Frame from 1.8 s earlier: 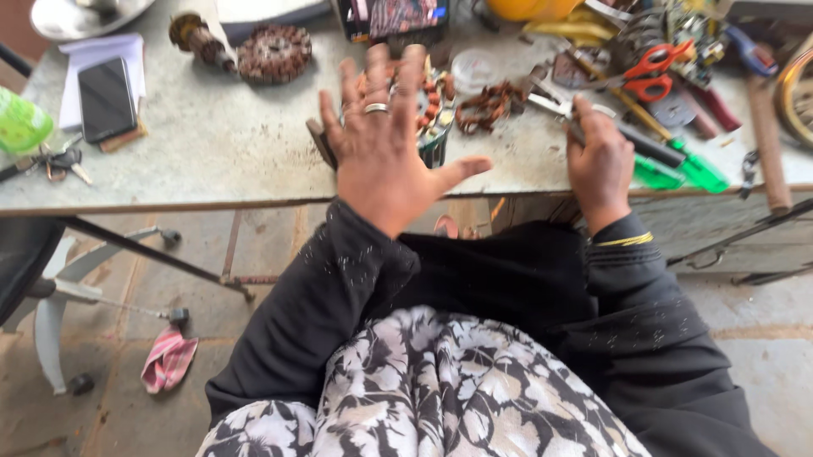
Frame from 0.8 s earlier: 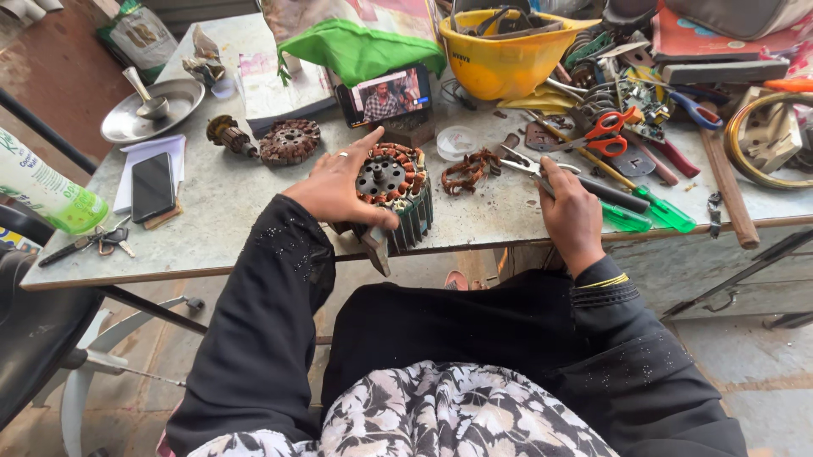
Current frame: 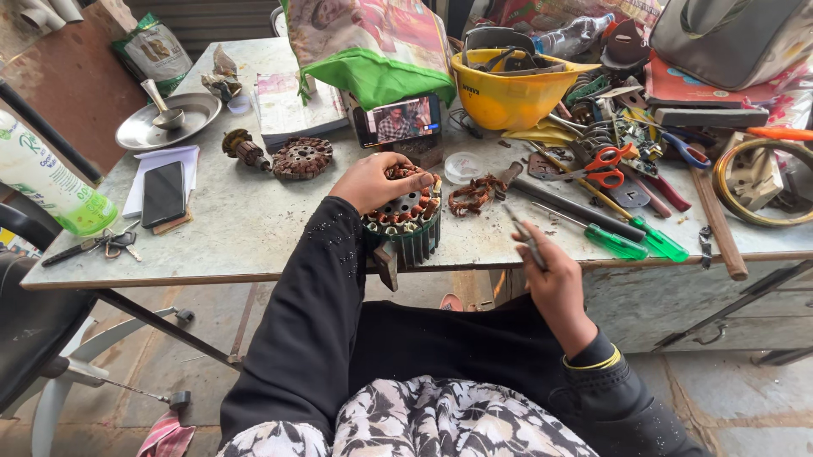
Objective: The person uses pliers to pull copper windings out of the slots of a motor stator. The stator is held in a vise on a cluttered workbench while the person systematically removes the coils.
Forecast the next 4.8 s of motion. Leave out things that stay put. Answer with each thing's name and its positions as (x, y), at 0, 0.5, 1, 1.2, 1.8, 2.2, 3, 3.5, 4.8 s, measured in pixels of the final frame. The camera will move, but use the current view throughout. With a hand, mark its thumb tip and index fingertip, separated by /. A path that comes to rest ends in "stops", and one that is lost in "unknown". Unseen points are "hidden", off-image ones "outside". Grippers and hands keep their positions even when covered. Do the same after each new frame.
steel long-nose pliers: (526, 237) (479, 238) (458, 221) (459, 220) (466, 224) (460, 235) (515, 205) (531, 195) (476, 226)
left hand: (430, 184)/(407, 173) (431, 167)/(414, 171) (423, 154)/(413, 173) (422, 152)/(413, 167) (432, 156)/(408, 175) (434, 163)/(408, 188) (432, 164)/(405, 189) (432, 163)/(405, 189) (424, 200)/(403, 155)
right hand: (518, 250)/(524, 220) (486, 255)/(483, 255) (463, 231)/(478, 234) (462, 232)/(472, 228) (460, 243)/(470, 256) (469, 242)/(470, 271) (529, 216)/(520, 202) (555, 200)/(556, 206) (488, 244)/(483, 232)

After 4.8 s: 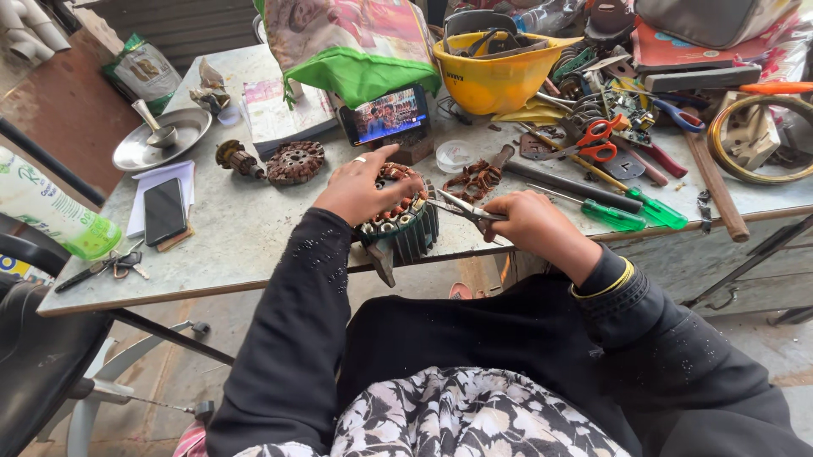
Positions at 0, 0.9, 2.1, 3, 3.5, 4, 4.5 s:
steel long-nose pliers: (475, 213) (462, 210) (465, 220) (459, 224) (460, 227) (463, 227) (467, 217)
left hand: (419, 192)/(396, 149) (424, 180)/(400, 161) (434, 187)/(405, 162) (413, 172)/(406, 163) (413, 173)/(404, 153) (416, 169)/(408, 157) (420, 164)/(410, 152)
right hand: (488, 230)/(483, 218) (473, 223)/(471, 210) (469, 236)/(473, 251) (459, 238)/(476, 250) (468, 251)/(469, 261) (467, 248)/(481, 248) (475, 236)/(486, 227)

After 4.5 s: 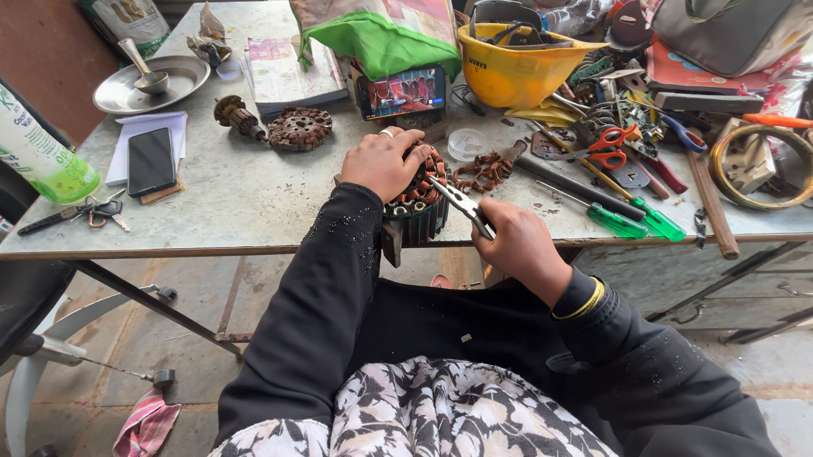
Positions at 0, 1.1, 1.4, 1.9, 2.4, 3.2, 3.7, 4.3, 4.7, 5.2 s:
steel long-nose pliers: (467, 208) (466, 205) (462, 204) (466, 208) (466, 195) (514, 162) (498, 175) (555, 172) (551, 227) (541, 224)
small copper coil piece: hidden hidden hidden hidden (440, 162) (523, 142) (517, 148) (510, 194) stops
left hand: (427, 149)/(417, 135) (433, 149)/(424, 141) (433, 151)/(423, 142) (432, 151)/(422, 142) (435, 150)/(423, 143) (434, 151)/(424, 143) (431, 152)/(421, 144) (433, 156)/(424, 147) (433, 167)/(430, 154) (434, 213)/(392, 139)
right hand: (474, 228)/(485, 220) (472, 219)/(460, 237) (478, 218)/(455, 244) (480, 214)/(441, 229) (469, 209)/(469, 232) (509, 167)/(484, 177) (507, 168)/(495, 187) (545, 188)/(538, 190) (549, 234)/(552, 236) (537, 234)/(542, 243)

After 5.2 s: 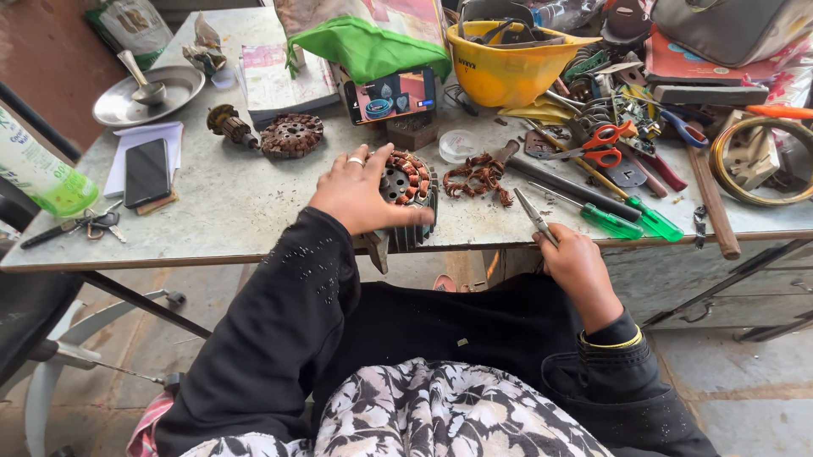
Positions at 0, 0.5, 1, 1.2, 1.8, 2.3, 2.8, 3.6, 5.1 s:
steel long-nose pliers: (540, 223) (530, 222) (529, 224) (533, 225) (494, 237) (482, 213) (483, 214) (470, 207) (457, 229)
motor stator with copper windings: (399, 185) (390, 181) (390, 179) (395, 186) (405, 191) (411, 188) (416, 194) (411, 191) (409, 189)
left hand: (427, 216)/(385, 142) (405, 217)/(378, 116) (395, 219)/(383, 113) (400, 227)/(400, 132) (425, 150)/(417, 147) (438, 147)/(429, 155) (439, 148)/(431, 154) (431, 148)/(424, 154) (428, 143)/(418, 148)
right hand: (536, 234)/(542, 243) (526, 232)/(532, 240) (527, 235)/(531, 242) (531, 238)/(534, 242) (505, 252)/(505, 252) (495, 229)/(512, 228) (500, 236)/(512, 230) (490, 229)/(509, 226) (455, 245)/(458, 255)

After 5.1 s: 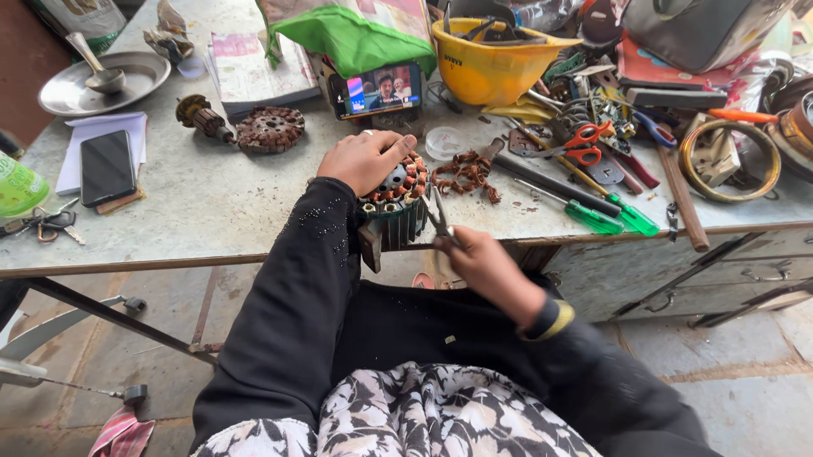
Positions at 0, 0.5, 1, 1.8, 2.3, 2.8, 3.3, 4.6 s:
steel long-nose pliers: (441, 226) (437, 203) (443, 212) (428, 218) (430, 215) (438, 213) (440, 202) (435, 225)
right hand: (439, 242)/(442, 252) (439, 220)/(460, 223) (438, 239)/(438, 237) (441, 228)/(432, 261) (427, 233)/(433, 256) (437, 228)/(450, 230) (447, 211)/(461, 206) (433, 254)/(423, 241)

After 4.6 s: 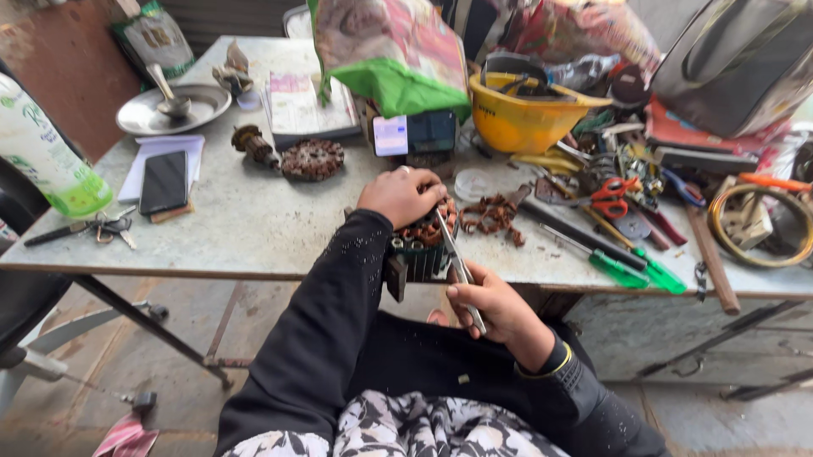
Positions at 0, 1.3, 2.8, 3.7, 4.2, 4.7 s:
steel long-nose pliers: (457, 261) (450, 225) (534, 194) (577, 259) (526, 274) (484, 259)
motor stator with copper windings: (420, 222) (412, 212) (425, 219) (408, 208) (406, 209) (413, 215)
left hand: (443, 190)/(436, 186) (425, 177)/(417, 174) (437, 184)/(428, 182) (434, 232)/(403, 160) (418, 240)/(427, 168) (442, 179)/(429, 181)
right hand: (453, 290)/(444, 277) (471, 233)/(475, 224) (559, 209)/(562, 220) (577, 275)/(578, 260) (532, 286)/(527, 269) (494, 276)/(488, 249)

